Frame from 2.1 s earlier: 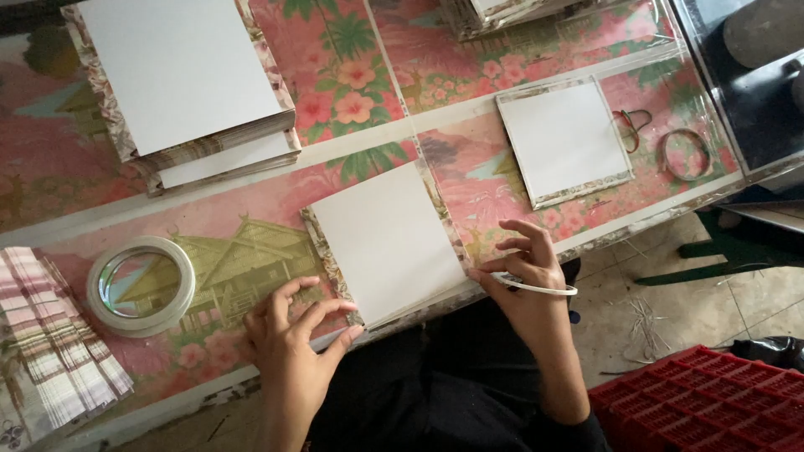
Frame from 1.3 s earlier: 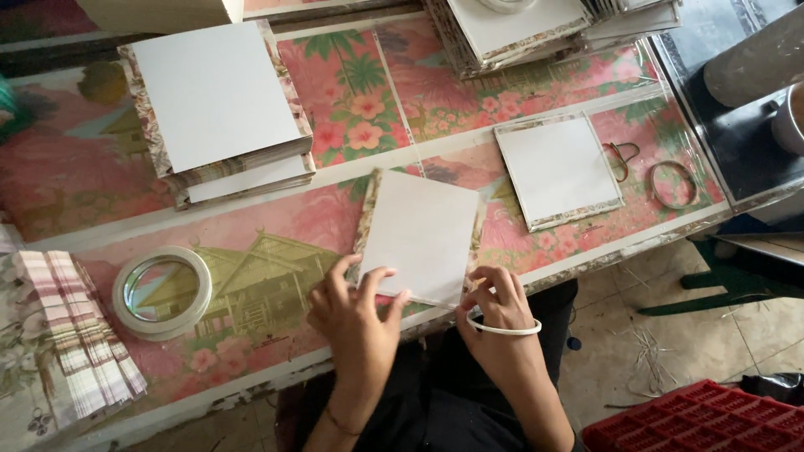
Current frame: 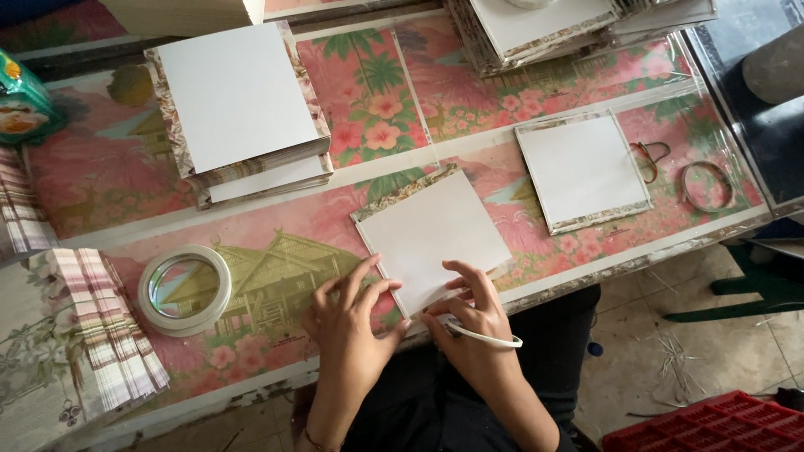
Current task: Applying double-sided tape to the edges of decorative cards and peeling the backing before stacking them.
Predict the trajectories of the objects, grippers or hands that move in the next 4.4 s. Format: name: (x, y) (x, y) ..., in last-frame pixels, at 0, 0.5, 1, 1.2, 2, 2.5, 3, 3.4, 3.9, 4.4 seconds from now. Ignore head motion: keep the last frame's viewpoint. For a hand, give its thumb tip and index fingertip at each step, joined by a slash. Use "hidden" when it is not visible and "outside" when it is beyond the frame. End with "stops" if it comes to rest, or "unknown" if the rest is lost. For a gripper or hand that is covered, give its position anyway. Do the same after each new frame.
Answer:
thin, nearly empty tape roll: (482, 334) (524, 314) (578, 272) (574, 273) (465, 337) (492, 356) (489, 329) (509, 322) (580, 261) (547, 293)
left hand: (404, 327)/(401, 292) (412, 325)/(399, 291) (414, 325)/(400, 292) (411, 327)/(400, 293) (405, 303)/(401, 292) (419, 324)/(399, 292) (415, 322)/(408, 297) (422, 324)/(405, 297) (422, 324)/(408, 300) (377, 293)/(364, 274)
right hand: (425, 313)/(432, 313) (456, 302)/(464, 294) (514, 261)/(522, 262) (512, 262)/(518, 262) (418, 317)/(421, 316) (440, 329)/(441, 324) (435, 310)/(439, 312) (447, 309)/(452, 300) (522, 251)/(532, 250) (503, 281)/(506, 279)

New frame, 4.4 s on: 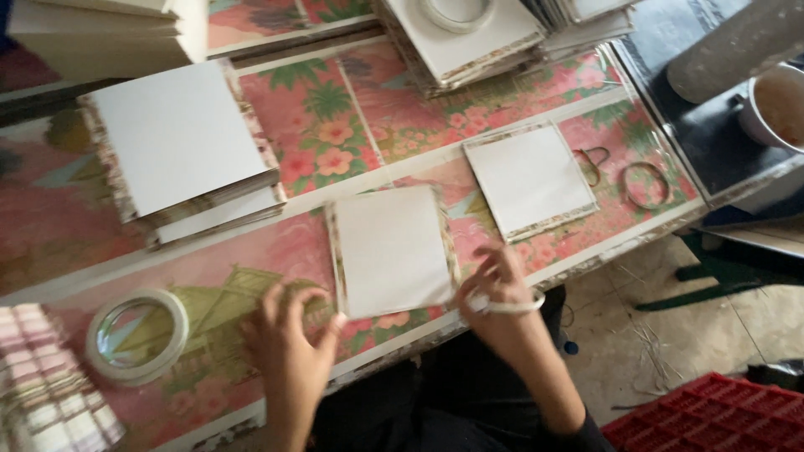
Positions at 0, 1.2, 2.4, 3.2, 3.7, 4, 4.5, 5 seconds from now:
white card with floral border: (391, 251) (397, 261) (394, 261) (374, 257) (378, 254) (383, 289) (545, 203) (539, 188)
white card with floral border: (177, 138) (177, 138) (177, 138) (177, 138) (177, 138) (177, 138) (177, 138) (186, 163)
thin, nearly empty tape roll: (505, 304) (452, 350) (525, 280) (495, 318) (477, 339) (482, 336) (662, 281) (634, 278)
left hand: (340, 320)/(325, 303) (380, 348)/(367, 314) (386, 349)/(367, 318) (432, 305)/(423, 265) (440, 300)/(420, 267) (396, 305)/(402, 276) (283, 257)/(238, 213) (223, 250)/(235, 234)
right hand: (463, 296)/(466, 294) (399, 334)/(405, 334) (475, 273)/(481, 273) (442, 301)/(448, 296) (454, 314)/(458, 319) (469, 343)/(476, 312) (606, 237)/(677, 210) (584, 227)/(596, 221)

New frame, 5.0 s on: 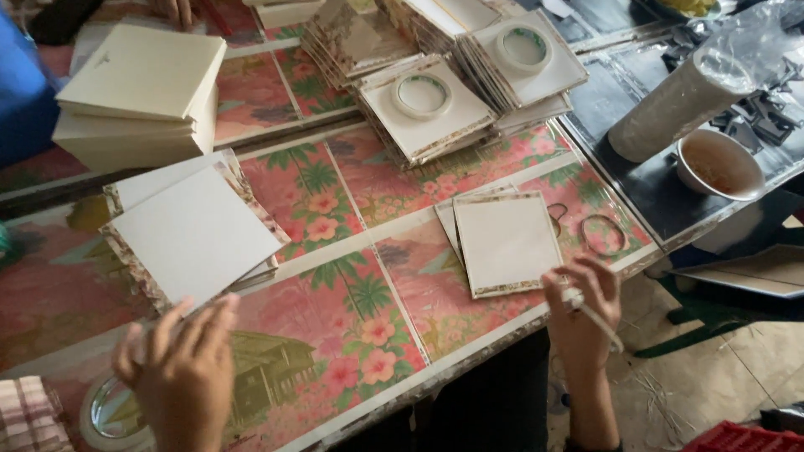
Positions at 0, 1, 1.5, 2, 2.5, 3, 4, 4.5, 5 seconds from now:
white card with floral border: (195, 239) (349, 339) (352, 336) (357, 334) (357, 333) (356, 334) (349, 322) stops
thin, nearly empty tape roll: (595, 320) (448, 410) (398, 416) (410, 431) (496, 358) (487, 362) (432, 434) (427, 398) (426, 387)
left hand: (223, 314)/(235, 299) (329, 406)/(337, 381) (331, 413)/(332, 401) (338, 424)/(328, 408) (335, 422)/(328, 409) (335, 422)/(327, 408) (351, 403)/(336, 380) (357, 416)/(340, 378) (367, 404)/(337, 380)
right hand: (546, 276)/(556, 271) (396, 398)/(393, 390) (345, 420)/(342, 420) (354, 407)/(346, 394) (441, 349)/(449, 347) (440, 350)/(445, 350) (379, 414)/(373, 401) (368, 392)/(374, 388) (370, 382)/(371, 382)

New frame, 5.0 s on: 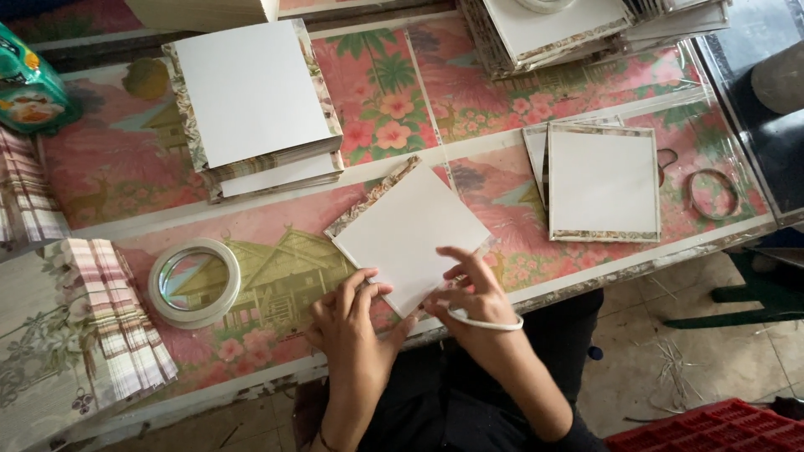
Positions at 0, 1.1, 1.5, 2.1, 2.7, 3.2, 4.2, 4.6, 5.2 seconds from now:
white card with floral border: (410, 236) (417, 233) (432, 244) (433, 250) (432, 247) (430, 246) (402, 245) stops
thin, nearly empty tape roll: (485, 320) (536, 279) (449, 350) (468, 356) (476, 341) (566, 294) (467, 367) (478, 350) (493, 318)
left hand: (417, 324)/(390, 296) (384, 309)/(364, 283) (402, 307)/(394, 301) (401, 329)/(394, 308) (402, 330)/(392, 310) (401, 326)/(385, 315) (396, 323)/(383, 301) (401, 335)/(384, 298) (408, 334)/(384, 299)
right hand: (426, 304)/(427, 304) (521, 255)/(519, 260) (402, 332)/(402, 322) (417, 326)/(422, 325) (418, 319)/(427, 304) (513, 271)/(520, 273) (412, 347)/(408, 325) (424, 323)/(428, 321) (433, 307)/(431, 302)

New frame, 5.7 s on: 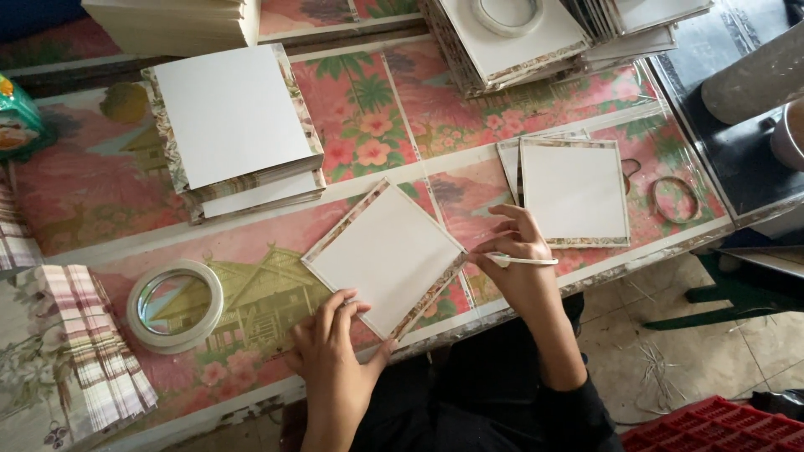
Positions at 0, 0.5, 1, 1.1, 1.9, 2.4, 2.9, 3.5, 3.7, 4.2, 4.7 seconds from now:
white card with floral border: (384, 261) (371, 254) (362, 265) (363, 266) (459, 293) (574, 193) stops
white card with floral border: (231, 118) (231, 118) (231, 118) (231, 118) (231, 118) (234, 120) (387, 253) (398, 264) (399, 264) (398, 262) (429, 237)
thin, nearly empty tape roll: (520, 260) (492, 315) (495, 346) (497, 351) (584, 344) (673, 260) (578, 336) (454, 354) (449, 351) (448, 354) (567, 302)
left hand: (391, 348)/(369, 313) (329, 331)/(298, 303) (420, 323)/(406, 286) (422, 322)/(407, 285) (477, 371)/(444, 299) (272, 207)/(237, 142) (389, 307)/(393, 284) (372, 343)/(363, 332) (370, 347)/(364, 332) (373, 351)/(365, 332) (377, 349)/(360, 337)
right hand: (467, 255)/(474, 251) (446, 291)/(448, 292) (442, 321)/(444, 314) (446, 324)/(447, 319) (534, 314)/(549, 297) (638, 210)/(671, 199) (526, 294)/(533, 296) (395, 345)/(395, 344) (388, 345)/(388, 344) (383, 342)/(386, 341) (508, 280)/(511, 280)

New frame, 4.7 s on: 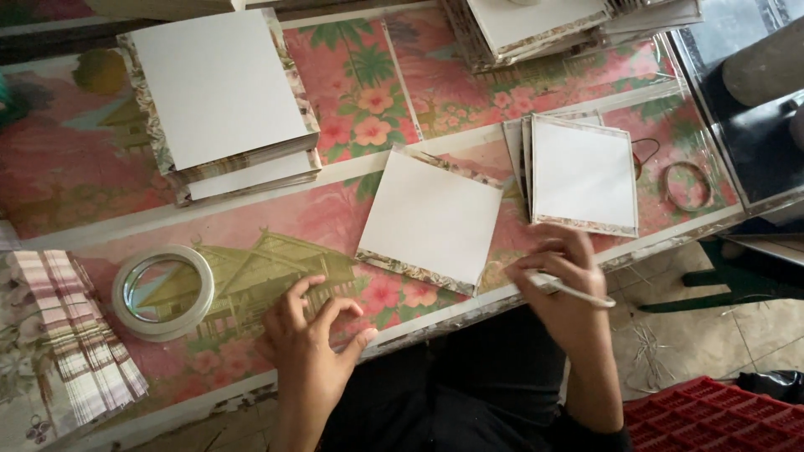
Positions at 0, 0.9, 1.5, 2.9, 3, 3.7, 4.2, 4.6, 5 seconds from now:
white card with floral border: (430, 221) (390, 265) (390, 267) (393, 259) (392, 260) (397, 268) stops
thin, nearly empty tape roll: (573, 291) (468, 350) (473, 351) (466, 348) (466, 352) (499, 443) (176, 270) (7, 156) (7, 156)
left hand: (375, 336)/(357, 323) (356, 339)/(346, 326) (354, 347)/(338, 331) (411, 326)/(414, 303) (412, 324)/(413, 303) (469, 420)/(498, 409) (169, 326)/(166, 310) (218, 302)/(192, 292) (206, 316)/(188, 310)
right hand: (512, 267)/(515, 267) (410, 334)/(419, 333) (415, 352)/(416, 334) (428, 322)/(428, 316) (424, 325)/(426, 320) outside/(415, 429) (437, 375)/(422, 347) (412, 403)/(398, 374) (407, 399)/(395, 369)

